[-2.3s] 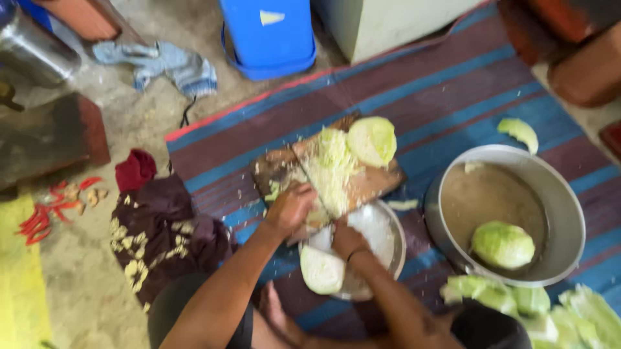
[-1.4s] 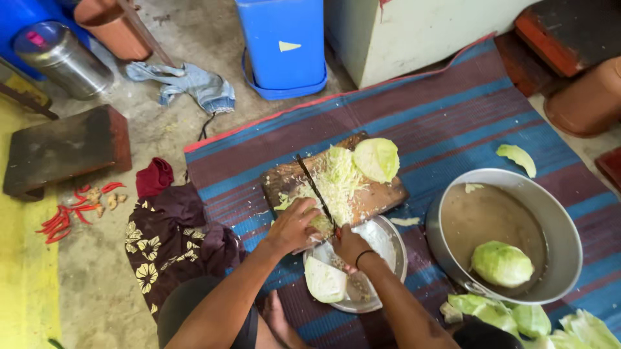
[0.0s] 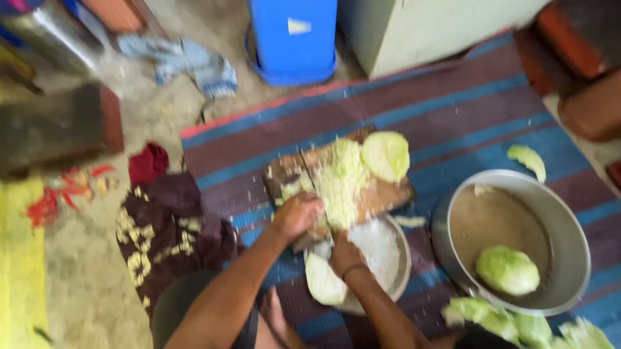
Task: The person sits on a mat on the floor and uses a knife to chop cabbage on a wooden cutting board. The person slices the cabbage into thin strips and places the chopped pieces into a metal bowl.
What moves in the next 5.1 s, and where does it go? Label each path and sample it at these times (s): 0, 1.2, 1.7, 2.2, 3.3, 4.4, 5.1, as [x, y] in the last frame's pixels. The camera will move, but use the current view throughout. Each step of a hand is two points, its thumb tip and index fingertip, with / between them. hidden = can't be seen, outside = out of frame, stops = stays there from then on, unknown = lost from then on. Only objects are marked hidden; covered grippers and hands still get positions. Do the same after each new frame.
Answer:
left hand: [315, 208]/[320, 203] [310, 212]/[313, 197] [308, 212]/[315, 206] [310, 213]/[315, 207] [310, 223]/[315, 214] [314, 219]/[315, 217] [296, 192]/[307, 167]
right hand: [334, 247]/[346, 233] [343, 238]/[353, 229] [339, 241]/[347, 234] [335, 245]/[340, 239] [337, 248]/[345, 236] [334, 249]/[339, 238] [344, 243]/[351, 228]

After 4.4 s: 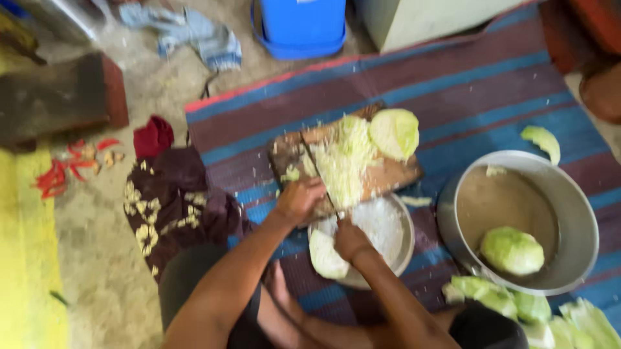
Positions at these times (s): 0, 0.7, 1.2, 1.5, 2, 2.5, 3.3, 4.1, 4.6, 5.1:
long knife with red handle: [320, 176] [331, 172] [340, 173] [355, 172] [358, 183] [364, 193] [324, 182] [315, 183] [314, 184] [327, 171]
left hand: [319, 203]/[320, 200] [301, 176]/[312, 151] [309, 197]/[320, 184] [324, 152]/[324, 140] [302, 184]/[316, 172] [292, 185]/[285, 174] [316, 200]/[319, 194] [317, 202]/[319, 196] [316, 199]/[316, 196] [312, 203]/[318, 198]
right hand: [339, 233]/[344, 222] [349, 227]/[356, 213] [350, 225]/[359, 216] [359, 230]/[368, 227] [362, 239]/[369, 239] [372, 251]/[378, 250] [347, 227]/[356, 224] [339, 235]/[342, 226] [335, 232]/[343, 225] [338, 222]/[347, 214]

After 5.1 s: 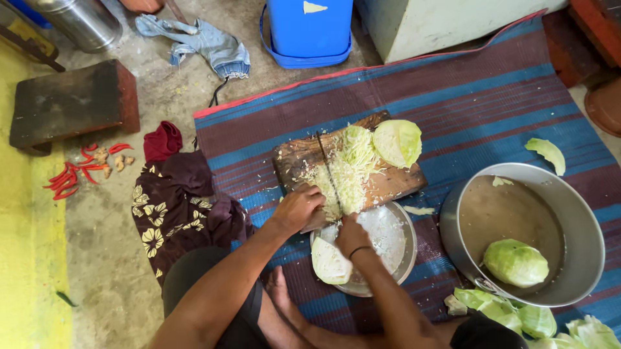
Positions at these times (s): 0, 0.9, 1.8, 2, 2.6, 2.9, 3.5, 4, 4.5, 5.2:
long knife with red handle: [331, 176] [325, 182] [322, 188] [321, 180] [321, 183] [323, 186] [318, 186] [320, 183] [325, 183] [319, 188]
left hand: [315, 207]/[321, 203] [324, 202]/[324, 199] [318, 204]/[320, 202] [322, 205]/[322, 201] [319, 207]/[323, 203] [321, 209]/[322, 202] [318, 210]/[320, 205] [325, 203]/[324, 201] [305, 175]/[310, 164] [321, 210]/[325, 206]
right hand: [341, 227]/[350, 219] [338, 234]/[348, 221] [337, 241]/[348, 233] [333, 232]/[343, 225] [344, 235]/[351, 225] [344, 237]/[352, 231] [340, 238]/[348, 231] [338, 237]/[345, 226] [348, 235]/[356, 224] [343, 239]/[352, 228]

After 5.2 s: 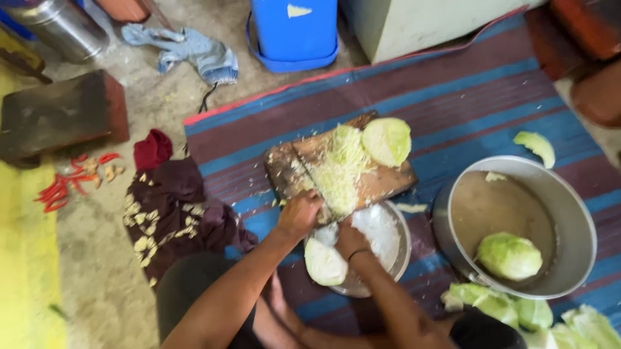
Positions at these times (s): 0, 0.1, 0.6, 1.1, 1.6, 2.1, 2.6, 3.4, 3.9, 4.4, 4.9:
long knife with red handle: [314, 184] [314, 185] [313, 175] [312, 181] [317, 184] [312, 183] [313, 187] [329, 173] [329, 175] [320, 181] [315, 180]
left hand: [315, 207]/[319, 203] [315, 209]/[316, 205] [317, 210]/[318, 207] [320, 208]/[319, 202] [313, 210]/[315, 203] [314, 209]/[315, 208] [315, 203]/[317, 204] [317, 186]/[326, 178] [301, 206]/[303, 189] [313, 194]/[314, 192] [315, 193]/[317, 195]
right hand: [340, 235]/[349, 223] [340, 230]/[345, 225] [343, 227]/[345, 221] [338, 230]/[344, 224] [342, 235]/[350, 228] [338, 235]/[345, 226] [336, 238]/[344, 229] [347, 228]/[357, 220] [351, 220]/[359, 217] [338, 235]/[346, 217] [336, 229]/[344, 215]

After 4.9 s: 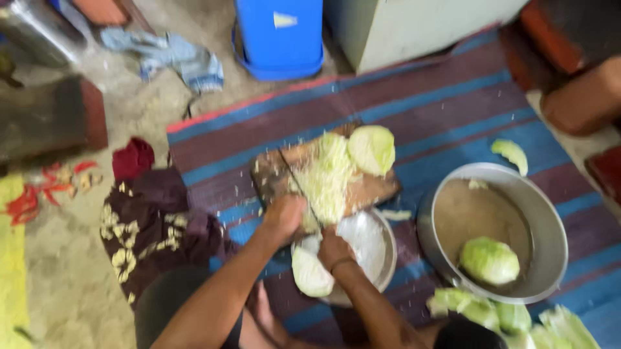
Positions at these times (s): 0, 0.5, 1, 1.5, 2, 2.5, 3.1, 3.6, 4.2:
long knife with red handle: [302, 192] [306, 199] [304, 194] [364, 228] [357, 243] [338, 208] [313, 191] [305, 192] [324, 182]
pile of shredded cabbage: [324, 188] [326, 193] [326, 190] [329, 192] [334, 192] [325, 203] [325, 190] stops
left hand: [302, 205]/[304, 207] [305, 212]/[307, 212] [303, 207]/[303, 206] [327, 212]/[308, 174] [334, 218]/[326, 177] [308, 211]/[310, 195] [307, 202]/[312, 197] [302, 204]/[308, 200] [324, 196]/[327, 196]
right hand: [324, 241]/[330, 227] [329, 251]/[334, 240] [326, 249]/[333, 242] [382, 282]/[384, 278] [368, 281]/[377, 295] [371, 251]/[380, 253] [334, 243]/[340, 235] [322, 244]/[332, 238] [349, 229]/[357, 221]

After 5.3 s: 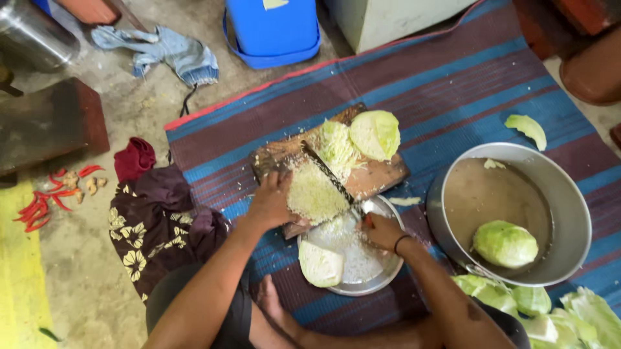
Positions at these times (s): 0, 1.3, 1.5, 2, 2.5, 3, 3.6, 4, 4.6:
long knife with red handle: [332, 179] [305, 182] [304, 191] [323, 171] [309, 177] [304, 182] [324, 173] [320, 171] [310, 195]
pile of shredded cabbage: [317, 188] [318, 185] [320, 175] [324, 181] [321, 182] [319, 186] [324, 186] [328, 180] [325, 191]
left hand: [299, 223]/[289, 170] [295, 193]/[297, 183] [292, 195]/[294, 185] [305, 190]/[308, 181] [302, 183]/[309, 181] [286, 186]/[291, 179] [312, 175]/[317, 171] [313, 181]/[320, 178] [298, 195]/[303, 191]
right hand: [358, 223]/[365, 224] [328, 227]/[337, 222] [324, 230]/[334, 222] [344, 214]/[354, 205] [333, 229]/[343, 224] [327, 224]/[337, 219] [347, 220]/[357, 211] [341, 220]/[352, 212] [334, 230]/[341, 222]

